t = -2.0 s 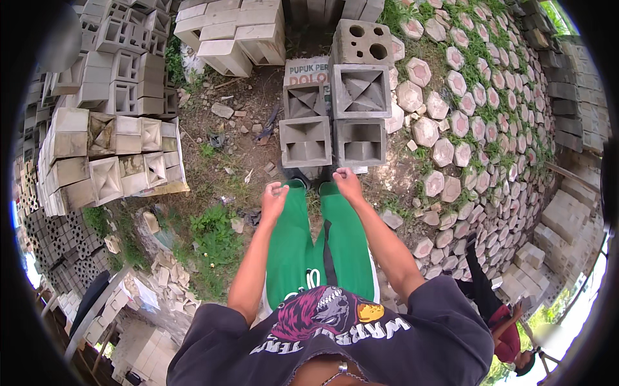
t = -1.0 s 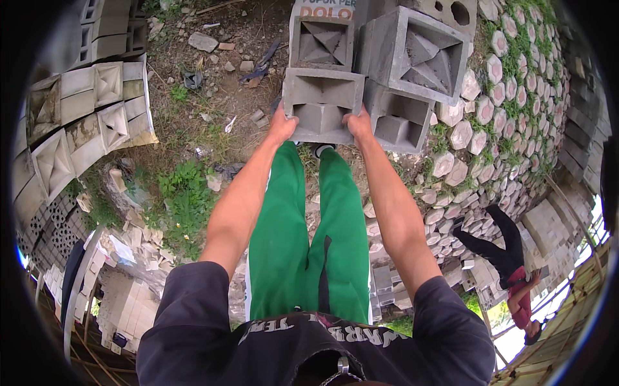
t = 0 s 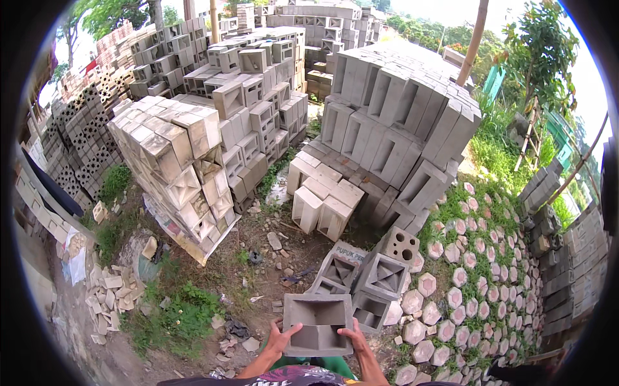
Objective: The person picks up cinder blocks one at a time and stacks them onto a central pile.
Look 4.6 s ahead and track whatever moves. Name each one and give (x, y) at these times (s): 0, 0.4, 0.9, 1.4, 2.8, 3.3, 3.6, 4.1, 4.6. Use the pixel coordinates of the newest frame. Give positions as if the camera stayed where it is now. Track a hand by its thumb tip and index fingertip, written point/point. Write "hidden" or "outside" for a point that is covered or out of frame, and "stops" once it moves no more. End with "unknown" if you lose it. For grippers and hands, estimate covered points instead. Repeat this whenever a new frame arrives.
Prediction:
gray cinder block with peaked insert: (318, 324) (254, 325) (178, 359) outside hidden hidden hidden hidden hidden
left hand: (293, 325)/(284, 320) (213, 324)/(231, 317) (161, 384)/(165, 366) outside unknown
right hand: (338, 332)/(344, 317) (280, 317)/(285, 302) (177, 312)/(174, 326) (151, 356)/(163, 373) unknown

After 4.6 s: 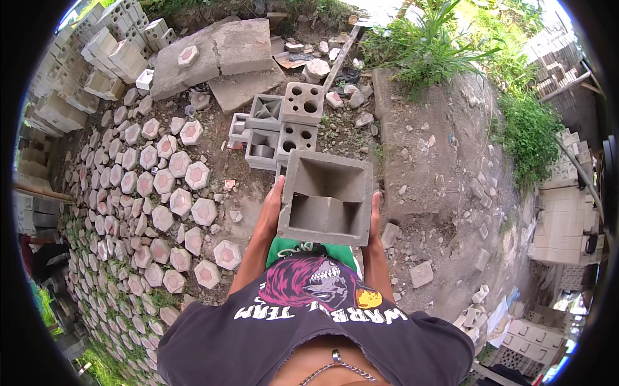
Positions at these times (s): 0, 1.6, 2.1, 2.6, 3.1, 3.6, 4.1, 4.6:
gray cinder block with peaked insert: (326, 198) (302, 153) (300, 148) (293, 145) (299, 138) stops
left hand: (280, 178)/(296, 183) (276, 143)/(279, 152) (275, 136)/(276, 143) (270, 134)/(271, 143) (315, 165)/(317, 169) (328, 197)/(328, 207) (388, 259)/(387, 255) (397, 332)/(395, 325)
right hand: (380, 193)/(351, 186) (321, 154)/(318, 159) (319, 149)/(316, 153) (313, 139)/(315, 146) (320, 157)/(318, 160) (349, 202)/(345, 198) (393, 278)/(390, 268) (391, 348)/(390, 339)

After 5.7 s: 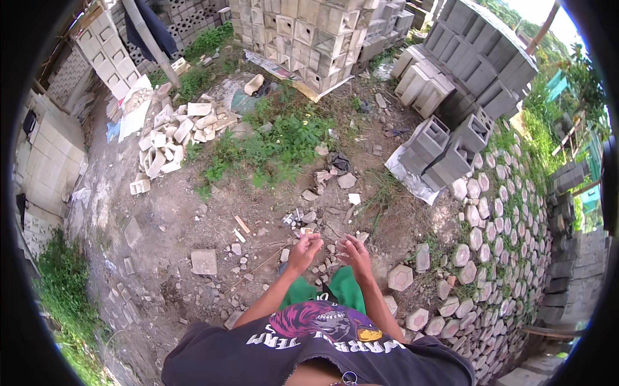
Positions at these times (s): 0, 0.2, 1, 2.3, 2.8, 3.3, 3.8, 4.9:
left hand: (321, 242)/(320, 237) (361, 228)/(359, 224) (430, 194)/(426, 194) (440, 119)/(435, 124) (435, 133)/(426, 129) (428, 135)/(420, 138) (422, 139)/(413, 141) (425, 131)/(417, 137)
right hand: (349, 243)/(347, 237) (383, 235)/(381, 231) (439, 213)/(433, 212) (462, 141)/(458, 147) (443, 143)/(447, 150) (437, 151)/(439, 156) (432, 157)/(433, 161) (438, 152)/(432, 163)

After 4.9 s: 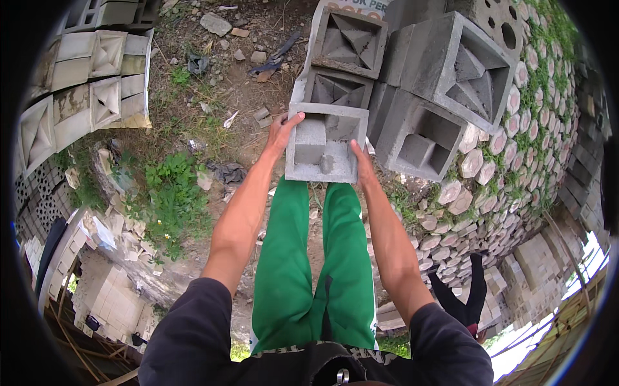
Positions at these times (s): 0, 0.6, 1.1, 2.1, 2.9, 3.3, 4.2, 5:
gray cinder block with stepped square insert: (326, 143) (284, 307) (227, 344) (246, 364) (301, 370) (301, 362) (315, 360) (337, 359)
left hand: (299, 117)/(295, 117) (200, 308)/(222, 286) (219, 348)/(218, 332) (284, 378)/(265, 366) (343, 371)/(327, 366) (338, 364)/(325, 360) (338, 362)/(331, 354) (356, 360)/(349, 355)
right hand: (351, 143)/(353, 137) (348, 307)/(299, 251) (203, 361)/(205, 335) (204, 360)/(225, 346) (268, 378)/(286, 362) (272, 370)/(288, 357) (294, 366)/(305, 358) (321, 366)/(330, 357)

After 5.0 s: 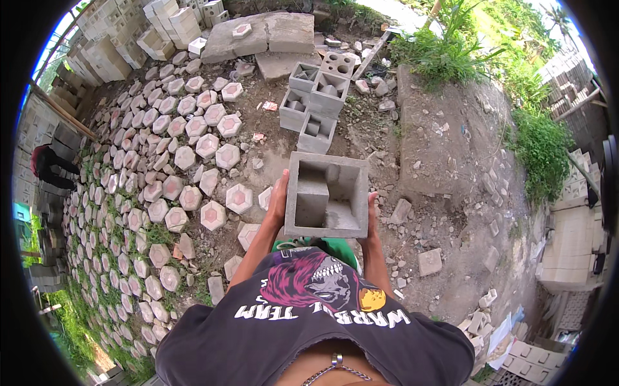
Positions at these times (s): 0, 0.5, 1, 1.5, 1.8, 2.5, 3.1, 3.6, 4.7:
gray cinder block with stepped square insert: (327, 195) (329, 121) (321, 112) (322, 121) (323, 127) (321, 117) (322, 115) (322, 120) (337, 106)
left hand: (283, 172)/(301, 178) (288, 113)/(302, 122) (296, 115)/(302, 125) (308, 133)/(303, 138) (310, 135)/(298, 138) (309, 124)/(304, 124) (312, 122)/(308, 122) (310, 123)/(304, 124) (363, 142)/(345, 146)
right hand: (378, 193)/(347, 187) (367, 119)/(340, 127) (348, 134)/(335, 146) (342, 145)/(334, 152) (343, 147)/(336, 157) (339, 132)/(331, 138) (341, 129)/(329, 136) (338, 133)/(332, 145) (370, 183)/(364, 185)

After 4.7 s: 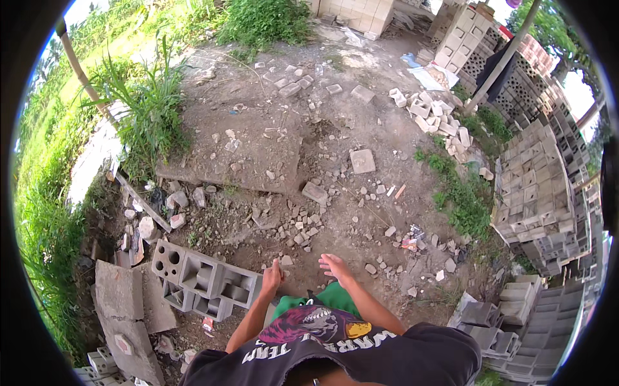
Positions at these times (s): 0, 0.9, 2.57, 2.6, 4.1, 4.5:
left hand: (277, 259)/(282, 278) (413, 243)/(414, 249) (492, 304)/(487, 305) (492, 306)/(488, 306) (504, 330)/(502, 325) (492, 333)/(494, 324)
right hand: (325, 256)/(322, 257) (437, 268)/(431, 265) (482, 324)/(477, 323) (482, 325)/(478, 324) (490, 355)/(482, 360) (484, 349)/(478, 355)

